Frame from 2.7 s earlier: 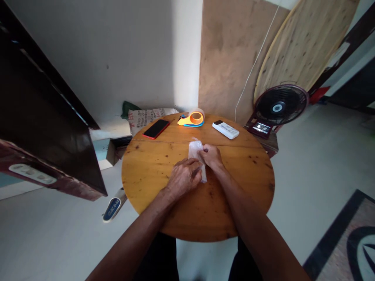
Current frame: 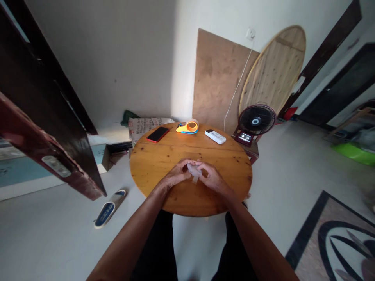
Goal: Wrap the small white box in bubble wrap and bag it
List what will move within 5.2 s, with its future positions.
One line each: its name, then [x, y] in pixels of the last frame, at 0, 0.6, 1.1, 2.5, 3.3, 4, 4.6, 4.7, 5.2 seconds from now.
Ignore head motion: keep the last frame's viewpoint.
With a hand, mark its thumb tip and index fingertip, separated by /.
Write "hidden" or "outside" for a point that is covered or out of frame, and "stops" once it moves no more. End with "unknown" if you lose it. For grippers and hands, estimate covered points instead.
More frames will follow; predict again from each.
left hand: [191, 175]/[196, 166] [193, 174]/[195, 166] [196, 174]/[197, 165] [196, 170]/[195, 166] [196, 168]/[195, 167] [196, 168]/[195, 167] [196, 168]/[196, 166] [196, 168]/[196, 166] [197, 171]/[195, 167]
right hand: [198, 175]/[196, 173] [198, 173]/[196, 171] [201, 169]/[201, 168] [197, 174]/[195, 167] [197, 171]/[195, 168] [199, 175]/[195, 167] [200, 182]/[194, 173] [200, 183]/[194, 173] [204, 183]/[198, 174]

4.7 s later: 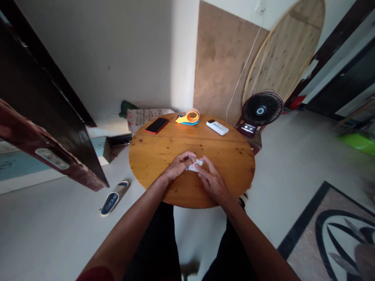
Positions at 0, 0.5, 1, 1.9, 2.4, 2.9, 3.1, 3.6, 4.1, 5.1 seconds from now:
left hand: [197, 160]/[197, 158] [198, 164]/[196, 159] [197, 167]/[196, 154] [194, 171]/[196, 152] [195, 171]/[196, 153] [195, 166]/[194, 150] [196, 164]/[193, 149] [195, 164]/[192, 149] [196, 169]/[194, 150] [196, 170]/[198, 157]
right hand: [201, 175]/[194, 165] [205, 175]/[199, 166] [197, 167]/[199, 154] [197, 171]/[200, 156] [197, 171]/[201, 156] [199, 168]/[202, 156] [199, 168]/[203, 156] [199, 168]/[203, 156] [198, 169]/[203, 155] [201, 170]/[204, 155]

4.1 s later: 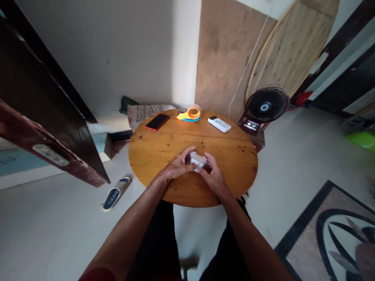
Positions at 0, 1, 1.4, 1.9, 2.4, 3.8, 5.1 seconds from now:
left hand: [196, 167]/[195, 147] [197, 168]/[199, 155] [196, 167]/[199, 156] [199, 166]/[197, 153] [198, 161]/[195, 149] stops
right hand: [199, 168]/[204, 153] [202, 169]/[205, 153] [202, 169]/[205, 153] [203, 165]/[209, 153] [206, 164]/[208, 153] [203, 166]/[200, 156] [202, 168]/[201, 155]

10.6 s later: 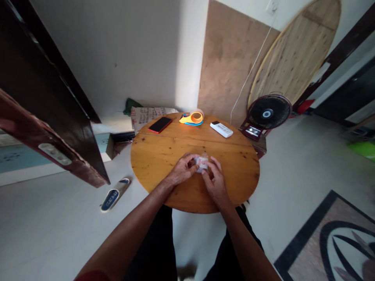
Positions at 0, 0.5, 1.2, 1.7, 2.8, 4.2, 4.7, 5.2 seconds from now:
bubble wrap sheet: [202, 164] [201, 164] [202, 165] [203, 164] [202, 166] [205, 153] [205, 153] [209, 153]
left hand: [199, 166]/[201, 157] [199, 166]/[200, 157] [199, 166]/[201, 157] [200, 166]/[202, 158] [199, 169]/[203, 159] [202, 174]/[204, 156] [200, 168]/[200, 154] [194, 160]/[193, 151]
right hand: [205, 171]/[204, 163] [204, 172]/[202, 163] [205, 158]/[204, 155] [206, 158]/[204, 157] [209, 157]/[207, 157] [217, 126]/[215, 128] [206, 153]/[212, 141] [221, 156]/[219, 162]

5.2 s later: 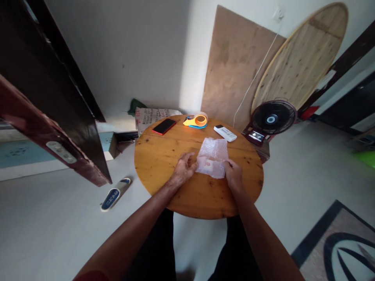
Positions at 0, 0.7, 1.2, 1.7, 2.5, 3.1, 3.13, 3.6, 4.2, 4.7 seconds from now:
bubble wrap sheet: [212, 158] [207, 158] [208, 158] [205, 157] [206, 159] [205, 167] stops
small white box: hidden [207, 166] [207, 166] [207, 166] [207, 166] [206, 168] [207, 168] [206, 168] [207, 168] [239, 168]
left hand: [197, 164]/[196, 155] [193, 159]/[192, 156] [192, 162]/[191, 154] [200, 170]/[203, 163] [197, 163]/[197, 155] [201, 170]/[202, 169] [201, 170]/[202, 171] [194, 170]/[197, 169] [202, 179]/[203, 167] [203, 183]/[201, 171]
right hand: [224, 161]/[222, 167] [223, 163]/[219, 165] [227, 163]/[224, 162] [218, 167]/[214, 162] [216, 170]/[215, 171] [206, 196]/[202, 189] [207, 195]/[204, 189] [219, 177]/[219, 178] [210, 173]/[208, 163] [240, 171]/[246, 163]

